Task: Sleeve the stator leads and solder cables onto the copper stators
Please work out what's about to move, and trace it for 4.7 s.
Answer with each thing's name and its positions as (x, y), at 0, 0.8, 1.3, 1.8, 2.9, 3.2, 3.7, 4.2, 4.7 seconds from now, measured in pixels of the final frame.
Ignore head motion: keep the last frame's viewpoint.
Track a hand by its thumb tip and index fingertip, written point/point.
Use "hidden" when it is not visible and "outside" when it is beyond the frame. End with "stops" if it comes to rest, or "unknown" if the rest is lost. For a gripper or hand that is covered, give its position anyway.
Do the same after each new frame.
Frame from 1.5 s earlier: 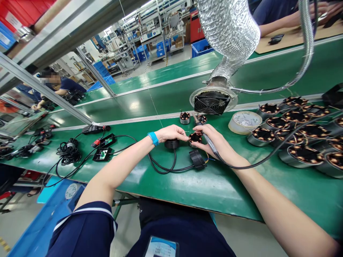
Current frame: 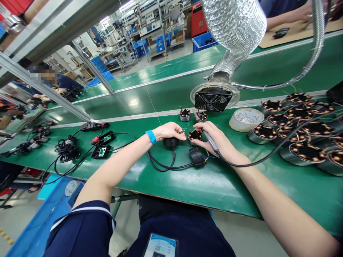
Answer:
grey soldering iron: (212, 142) (217, 133) (225, 133) (225, 135) (213, 165) (203, 161) (208, 168) (210, 168) (208, 165)
copper-wound stator: (195, 136) (176, 126) (172, 119) stops
copper-wound stator: (185, 115) (185, 115) (185, 113) (189, 128) (191, 132) stops
black housing with cable: (170, 142) (159, 131) stops
black housing with cable: (198, 156) (198, 156) (198, 156) (198, 156) (178, 161) (178, 159) (179, 157) (179, 154) (180, 168)
left hand: (188, 141)/(183, 139) (170, 124)/(166, 125) (188, 117)/(186, 118) (190, 132)/(191, 131) (181, 166)/(179, 158) (185, 159)/(184, 163) (186, 160)/(184, 160) (186, 162)/(188, 162) (185, 161)/(187, 165)
right hand: (192, 140)/(193, 128) (201, 129)/(202, 120) (212, 122)/(211, 117) (212, 123)/(211, 118) (198, 154)/(197, 147) (189, 153)/(189, 144) (189, 159)/(194, 151) (188, 158)/(196, 151) (184, 158)/(191, 148)

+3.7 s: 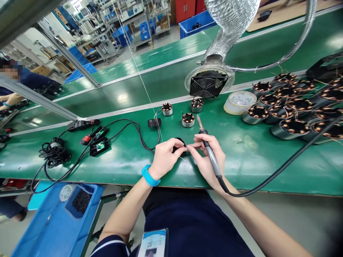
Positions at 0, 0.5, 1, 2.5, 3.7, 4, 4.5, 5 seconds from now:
grey soldering iron: (210, 152) (213, 151) (212, 148) (205, 141) (217, 108) (218, 110) stops
black housing with cable: (180, 145) (179, 142) (182, 156) (183, 145) (179, 126) stops
left hand: (187, 147)/(185, 147) (187, 149)/(189, 149) (187, 148)/(189, 152) (187, 134)/(190, 133) (178, 113)/(180, 118) stops
right hand: (191, 146)/(195, 137) (190, 145)/(197, 137) (186, 146)/(193, 134) (186, 135)/(190, 125) (201, 103)/(195, 106) (200, 108)/(195, 112) (198, 111)/(194, 115) (200, 111)/(195, 115)

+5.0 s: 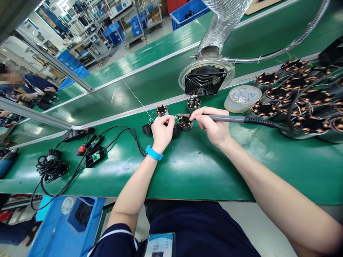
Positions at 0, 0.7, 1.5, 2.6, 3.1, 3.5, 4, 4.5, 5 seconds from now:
grey soldering iron: (216, 118) (218, 119) (215, 119) (190, 126) (190, 127) (207, 119) (218, 125) stops
right hand: (197, 116)/(191, 121) (199, 116)/(193, 121) (196, 115)/(190, 120) (180, 119)/(172, 115) (180, 120)/(173, 116) (193, 109)/(185, 112) (204, 112)/(193, 128) (203, 112)/(193, 129) (204, 109)/(194, 127)

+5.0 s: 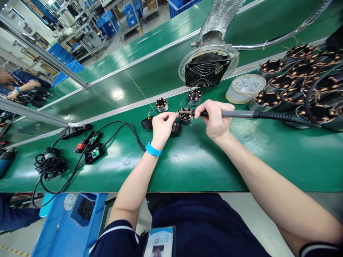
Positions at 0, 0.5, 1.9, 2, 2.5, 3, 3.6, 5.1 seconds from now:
grey soldering iron: (222, 114) (224, 112) (200, 114) (197, 115) (191, 118) (192, 115) (200, 117) (224, 123)
black housing with cable: (176, 128) (176, 128) (176, 128) (176, 128) (176, 129) (176, 127) (173, 128) (174, 136)
left hand: (176, 114)/(179, 116) (176, 114)/(179, 117) (176, 114)/(180, 117) (176, 114)/(180, 117) (180, 115)/(181, 120) (182, 113)/(180, 118) (178, 114)/(176, 121) (181, 115)/(179, 124)
right hand: (207, 98)/(196, 119) (210, 95)/(196, 117) (183, 109)/(180, 101) (183, 111)/(178, 101) (184, 112)/(174, 106) (185, 111)/(177, 105) (186, 113)/(182, 106) (206, 112)/(195, 126)

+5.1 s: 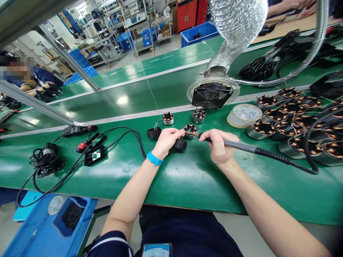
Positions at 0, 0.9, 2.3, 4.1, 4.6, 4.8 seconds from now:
grey soldering iron: (228, 143) (211, 138) hidden hidden hidden hidden
copper-wound stator: (190, 131) (190, 131) (190, 131) (190, 131) (203, 150) (208, 148)
black housing with cable: (180, 145) (180, 145) (180, 145) hidden (181, 157) (179, 155)
left hand: (187, 130)/(184, 137) (188, 129)/(184, 137) (179, 132)/(178, 124) (203, 139)/(185, 145) (200, 144)/(194, 147) (200, 145)/(191, 149)
right hand: (212, 131)/(200, 141) (199, 131)/(194, 125) unknown

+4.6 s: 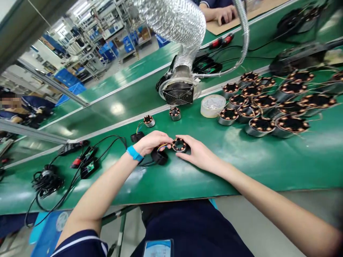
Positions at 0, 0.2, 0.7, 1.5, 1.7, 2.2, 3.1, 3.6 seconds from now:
copper-wound stator: (179, 146) (181, 144) (183, 143) stops
left hand: (175, 141)/(171, 144) (174, 142)/(168, 147) (175, 146)/(170, 151) (183, 141)/(175, 146) (180, 145)/(175, 148) (177, 147)/(169, 151) (188, 149)/(178, 152) (181, 150)/(174, 151)
right hand: (178, 153)/(175, 136) (179, 150)/(176, 139) (184, 148)/(178, 137) stops

